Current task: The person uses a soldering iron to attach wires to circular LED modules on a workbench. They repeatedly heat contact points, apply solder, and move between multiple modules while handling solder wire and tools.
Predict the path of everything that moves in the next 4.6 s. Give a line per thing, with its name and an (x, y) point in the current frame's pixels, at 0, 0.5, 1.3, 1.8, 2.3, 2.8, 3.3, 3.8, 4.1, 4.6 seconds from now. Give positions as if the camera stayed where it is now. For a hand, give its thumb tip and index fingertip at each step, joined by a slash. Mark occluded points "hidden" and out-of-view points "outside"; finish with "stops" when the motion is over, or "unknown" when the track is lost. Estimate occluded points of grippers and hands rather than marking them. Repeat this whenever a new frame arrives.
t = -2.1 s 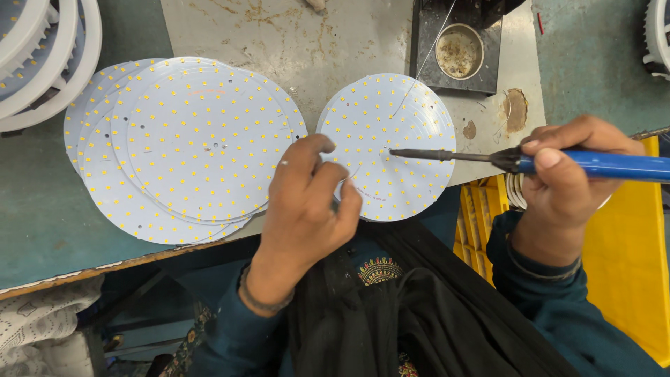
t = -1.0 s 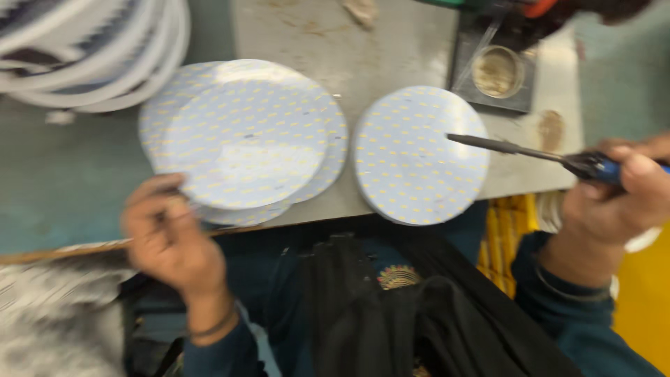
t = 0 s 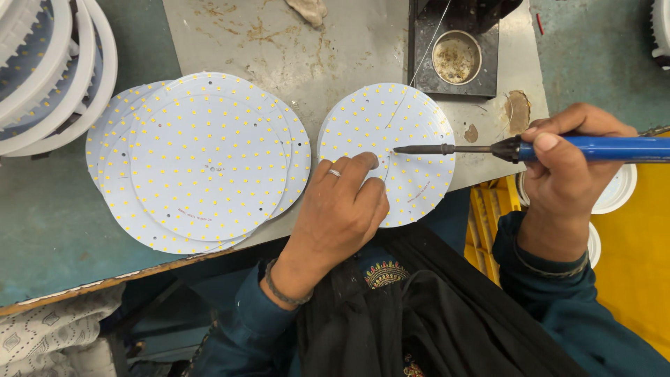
blue soldering iron: (534, 150) (525, 155) (517, 166) (549, 155) (551, 154) (541, 158) (528, 148) (520, 147) (520, 153) (512, 155)
short piece of solder wire: (386, 173) (386, 168) (378, 171) (379, 171) (381, 171) (382, 171) (385, 159) (380, 152) (375, 163) (375, 161)
round white LED board: (387, 155) (387, 155) (387, 155) (372, 170) (219, 186) (245, 203) stops
left hand: (379, 190)/(370, 191) (381, 183)/(371, 185) (372, 182)/(364, 186) (339, 239)/(333, 236) (148, 216)/(146, 230) (378, 189)/(372, 188) (366, 181)/(364, 183) (367, 170)/(365, 170) (366, 182)/(358, 182) (359, 179)/(361, 176)
right hand: (552, 135)/(542, 143) (538, 143)/(530, 145) (529, 155)/(521, 153) (581, 143)/(588, 143) (587, 141)/(591, 141) (577, 146)/(581, 141) (536, 136)/(528, 141) (524, 133)/(515, 141) (531, 142)/(526, 145) (508, 147)/(502, 151)

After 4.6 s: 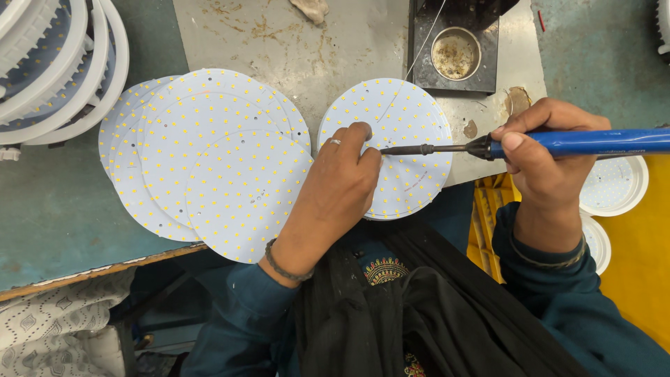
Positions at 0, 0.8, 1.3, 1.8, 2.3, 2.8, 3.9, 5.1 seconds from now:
blue soldering iron: (518, 146) (534, 134) (527, 118) (463, 155) (373, 176) (402, 156) (452, 141) (484, 136)
short piece of solder wire: (380, 153) hidden hidden hidden hidden hidden (386, 184) (413, 177)
round white LED board: (385, 148) (357, 156) (337, 148) (324, 141) (237, 188) (214, 125) stops
round white LED board: hidden (399, 143) (399, 143) (399, 143) (373, 154) (381, 144) (390, 144) (390, 144)
left hand: (364, 170)/(365, 168) (317, 215)/(311, 189) (210, 200)/(218, 197) (302, 198)/(308, 199) (193, 259)/(192, 254) (275, 249)/(270, 245) (366, 199)/(368, 190) (304, 181)/(279, 157)
right hand: (513, 137)/(508, 142) (574, 123)/(566, 132) (566, 118)/(557, 117) (503, 153)/(492, 141) (366, 243)/(369, 196) (377, 215)/(390, 174) (413, 173)/(458, 154) (446, 171)/(489, 151)

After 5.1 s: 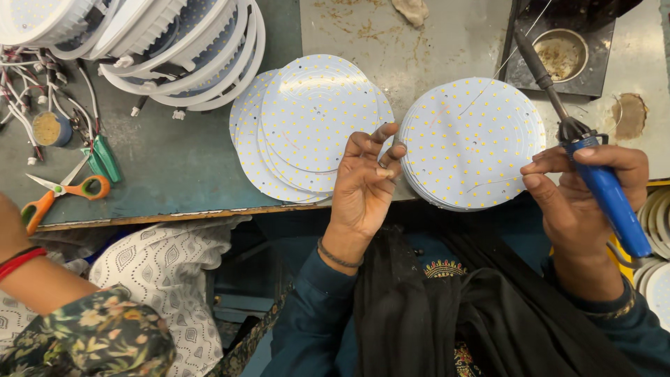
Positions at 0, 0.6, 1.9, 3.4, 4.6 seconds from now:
blue soldering iron: (581, 145) (585, 150) outside (641, 165) (667, 160)
short piece of solder wire: (494, 182) (495, 184) (446, 124) (444, 124) hidden
round white LED board: (474, 142) (474, 142) (474, 142) (474, 142) (440, 166)
left hand: (385, 171)/(368, 148) (397, 177)/(396, 188) (451, 187)/(439, 195) (450, 179)/(433, 192) (386, 206)/(385, 202)
right hand: (532, 178)/(586, 161) (532, 181)/(589, 165) outside (653, 152)/(647, 155) outside

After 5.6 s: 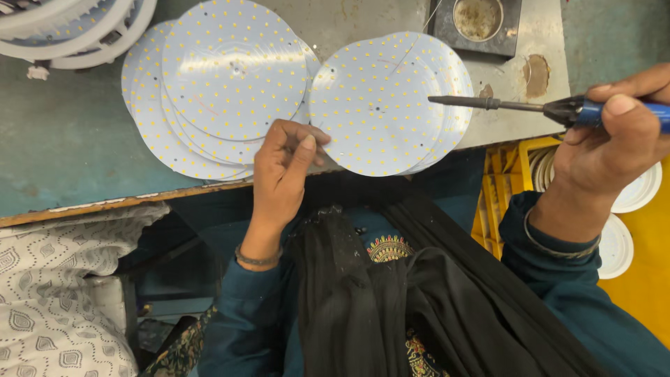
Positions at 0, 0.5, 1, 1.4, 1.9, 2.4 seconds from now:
blue soldering iron: (574, 111) (565, 112) (560, 111) (546, 110) (543, 110) (534, 119)
round white LED board: (376, 108) (197, 77) (205, 77) stops
left hand: (307, 138)/(310, 136) (148, 114)/(144, 125) (372, 127)/(372, 121) (374, 123)/(368, 123) stops
right hand: (628, 104)/(612, 110) (621, 113)/(603, 116) (577, 96)/(558, 107) (543, 96)/(529, 105) (535, 96)/(525, 104) (521, 105)/(515, 108)

